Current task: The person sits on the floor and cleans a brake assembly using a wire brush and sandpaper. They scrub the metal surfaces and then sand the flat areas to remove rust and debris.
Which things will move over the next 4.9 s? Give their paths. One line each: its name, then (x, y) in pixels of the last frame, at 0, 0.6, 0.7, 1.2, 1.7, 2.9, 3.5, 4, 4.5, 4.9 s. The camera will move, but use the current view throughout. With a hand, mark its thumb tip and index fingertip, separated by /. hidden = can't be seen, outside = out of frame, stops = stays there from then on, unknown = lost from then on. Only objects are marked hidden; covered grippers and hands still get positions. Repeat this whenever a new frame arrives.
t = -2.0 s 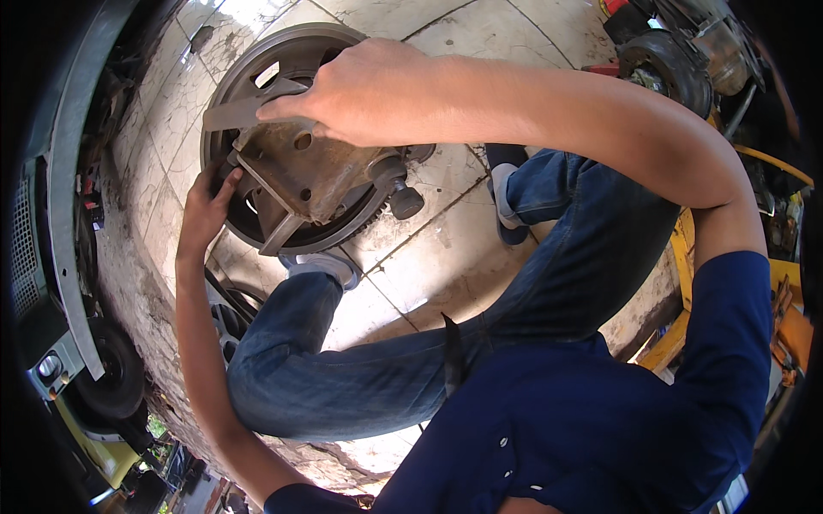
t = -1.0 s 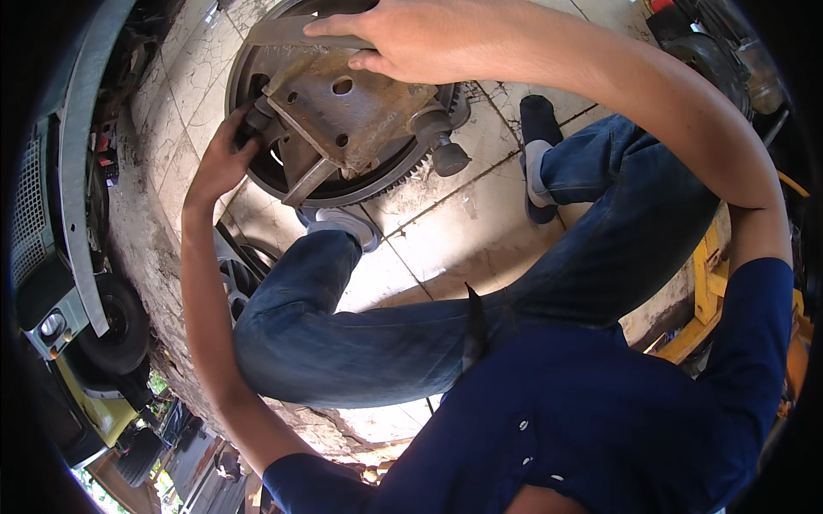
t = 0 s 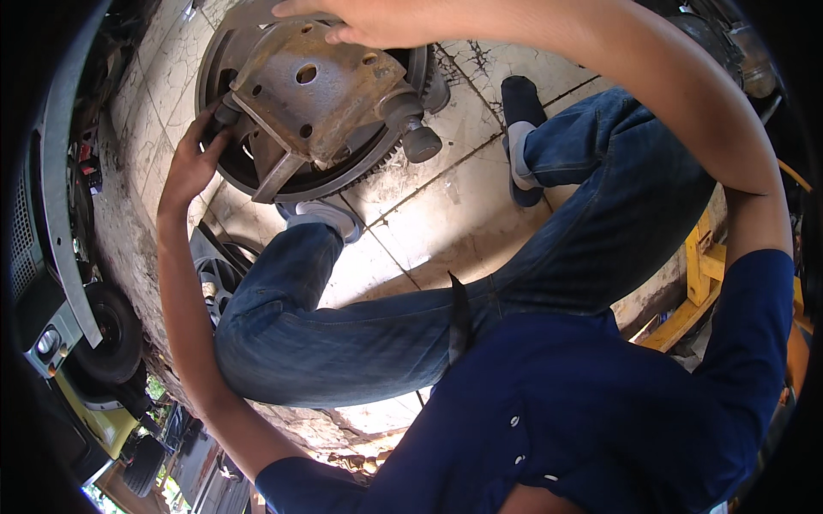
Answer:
wooden-handled wire brush: (267, 13) (264, 25) (258, 44) (268, 44) (255, 24) (263, 53) (268, 53) (317, 9) (292, 16) (291, 27)
left hand: (224, 133)/(218, 106) (219, 132)/(219, 99) (218, 133)/(216, 102) (218, 130)/(210, 120) (218, 134)/(210, 122) (224, 129)/(215, 123) (234, 119)/(221, 110) (240, 118)/(226, 108) (244, 122)/(224, 109) (229, 133)/(209, 114)
right hand: (346, 38)/(315, 18) (346, 44)/(323, 21) (344, 54)/(310, 32) (361, 45)/(310, 8) (379, 8)/outside (342, 26)/outside (360, 29)/outside (371, 29)/outside (354, 37)/outside (342, 39)/(337, 1)

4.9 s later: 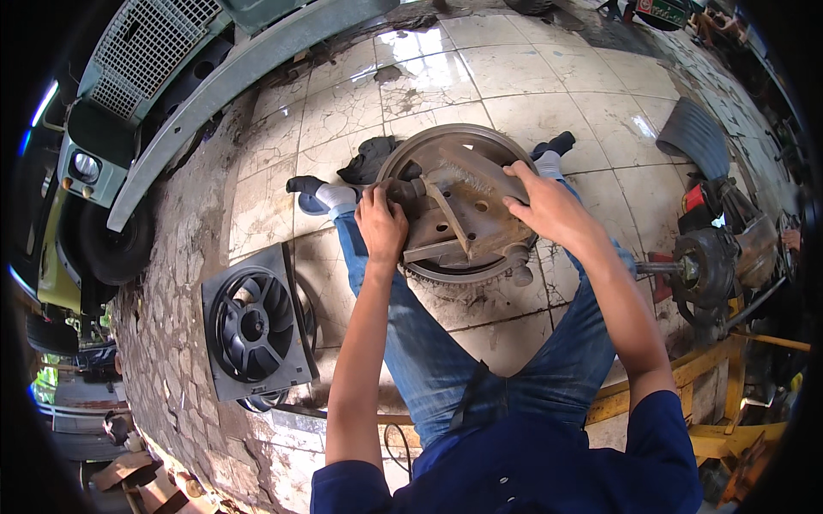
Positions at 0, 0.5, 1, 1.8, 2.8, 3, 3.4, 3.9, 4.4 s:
wooden-handled wire brush: (486, 171) (490, 157) (482, 156) (485, 174) (472, 178) (493, 170) (578, 183) (544, 241) hidden
left hand: (391, 200)/(390, 178) (443, 150)/(445, 142) (435, 148)/(432, 142) (514, 139)/(504, 132) (483, 110)/(490, 109) (443, 154)/(454, 146) (396, 293)/(409, 284) (416, 285)/(424, 275) (464, 266)/(456, 207)
right hand: (508, 197)/(515, 173) (503, 189)/(507, 155) (491, 182)/(492, 151) (483, 198)/(487, 177) (475, 196)/(477, 173) (506, 196)/(512, 167) (576, 209)/(580, 200) (543, 254)/(558, 232) (527, 250)/(535, 226)

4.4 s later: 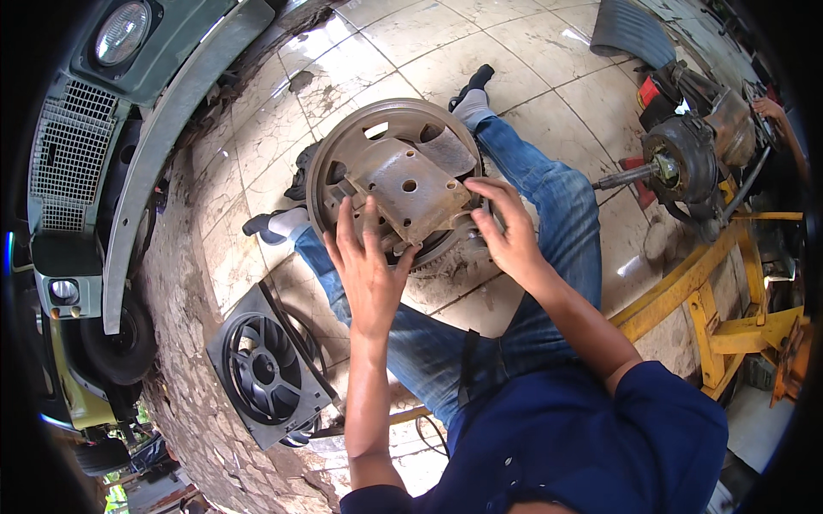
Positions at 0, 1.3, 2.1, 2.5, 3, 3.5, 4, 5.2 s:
piece of sandpaper: (449, 152) (449, 152) (440, 143) (415, 184) (426, 138) (422, 177) (400, 190) (480, 152)
curved metal arm with rubber-capped stud: (438, 222) (438, 222) (400, 217) (408, 219) (396, 222) (396, 222) (396, 222) (411, 196)
left hand: (414, 251)/(376, 199) (266, 159)/(256, 152) (376, 250)/(379, 234) (373, 208)/(369, 187) (328, 245)/(322, 227) (405, 261)/(396, 245) (428, 279)/(423, 260) (390, 209)/(396, 183)
right hand: (471, 213)/(471, 184) (507, 200)/(502, 182) (441, 169)/(443, 159) (441, 193)/(429, 180) (459, 141)/(422, 146) (452, 167)/(422, 170) (435, 165)/(407, 175) (493, 172)/(492, 146)

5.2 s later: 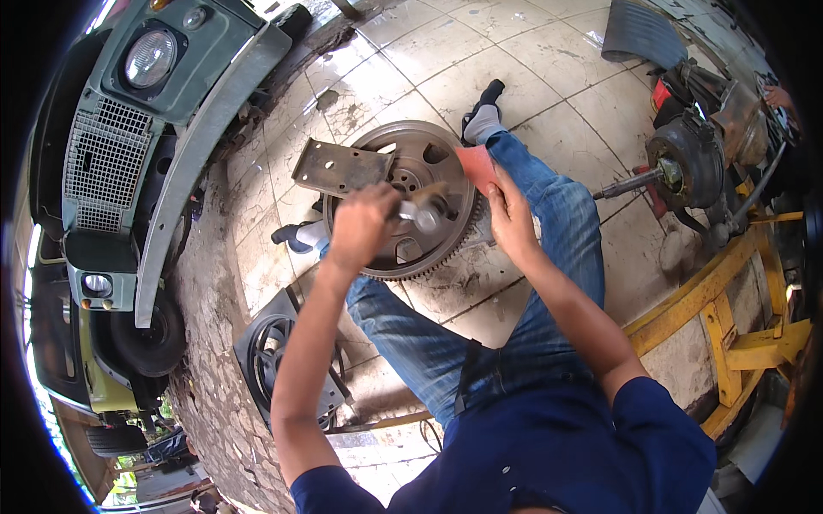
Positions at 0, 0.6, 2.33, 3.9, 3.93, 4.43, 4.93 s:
piece of sandpaper: (477, 166) (472, 162) (438, 180) (400, 195) (401, 189) (399, 185) (416, 154)
curved metal arm with rubber-capped stud: (411, 208) (390, 167) (352, 200) (387, 212) (387, 212) (391, 205) (395, 199)
left hand: (395, 219)/(400, 196) (391, 182)/(383, 158) (321, 135)/(305, 148) (359, 261)/(362, 255) (357, 260)/(360, 254) (358, 209)/(350, 191) (370, 209)/(347, 189)
right hand: (490, 184)/(489, 159) (480, 178)/(481, 157) (446, 194)/(448, 168) (416, 220)/(409, 198) (414, 222)/(411, 197) (407, 233)/(412, 189) (407, 207)/(422, 161)

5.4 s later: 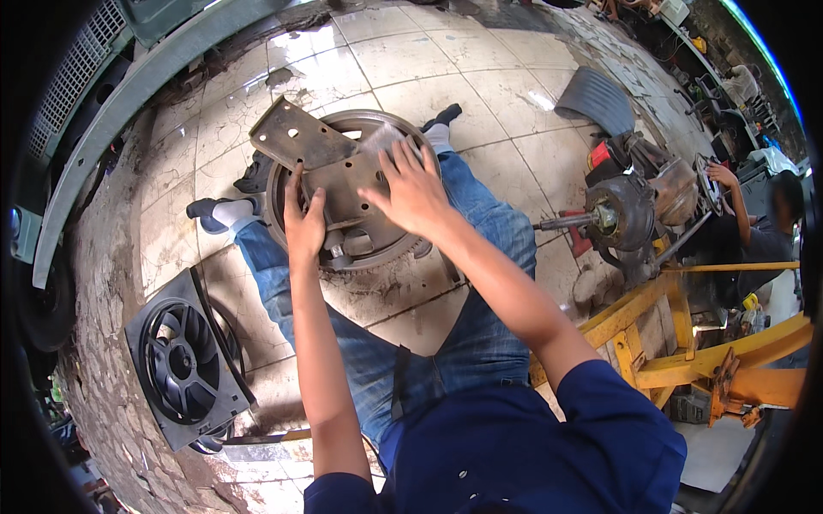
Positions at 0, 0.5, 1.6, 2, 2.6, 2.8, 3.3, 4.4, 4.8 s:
piece of sandpaper: (385, 143) (383, 136) (383, 135) (401, 175) (399, 167) (391, 147) hidden (390, 152) (399, 180)
right hand: (361, 194)/(387, 149) (360, 174)/(387, 137) (364, 182)/(388, 141) (392, 228)/(408, 187) (378, 224)/(402, 179) (365, 192)/(387, 148) (373, 180)/(388, 139) (373, 208)/(393, 163) (381, 241)/(401, 193)

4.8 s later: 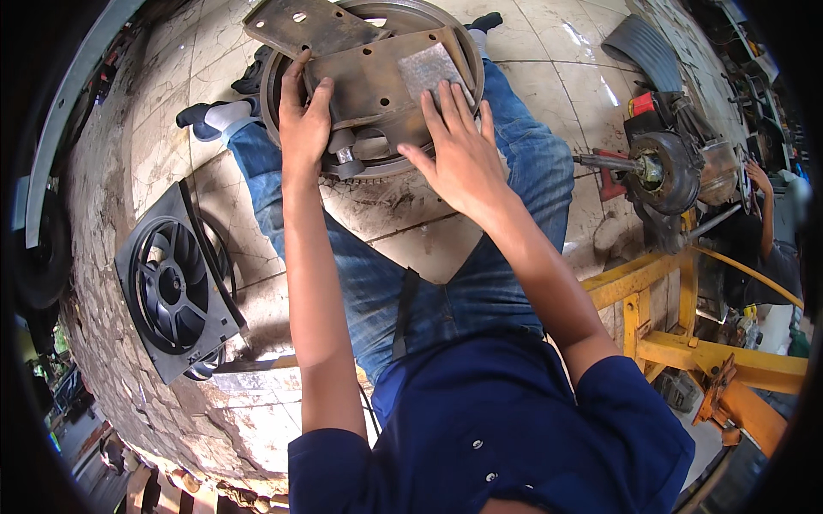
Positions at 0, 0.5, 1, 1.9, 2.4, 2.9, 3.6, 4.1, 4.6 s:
piece of sandpaper: (431, 73) (351, 58) (353, 65) (365, 77) (364, 65) (410, 45) (417, 63) (404, 75) (377, 59)
curved metal arm with rubber-capped stud: (375, 82) (397, 59) (402, 60) (342, 81) (345, 82) (362, 79) (368, 79) (365, 76) (343, 75)
right hand: (400, 143)/(430, 89) (349, 113)/(354, 77) (349, 132)/(361, 86) (357, 92)/(352, 50) (360, 102)/(360, 63) (383, 82)/(388, 47) (371, 122)/(393, 65) (368, 141)/(389, 80) (345, 109)/(367, 58)

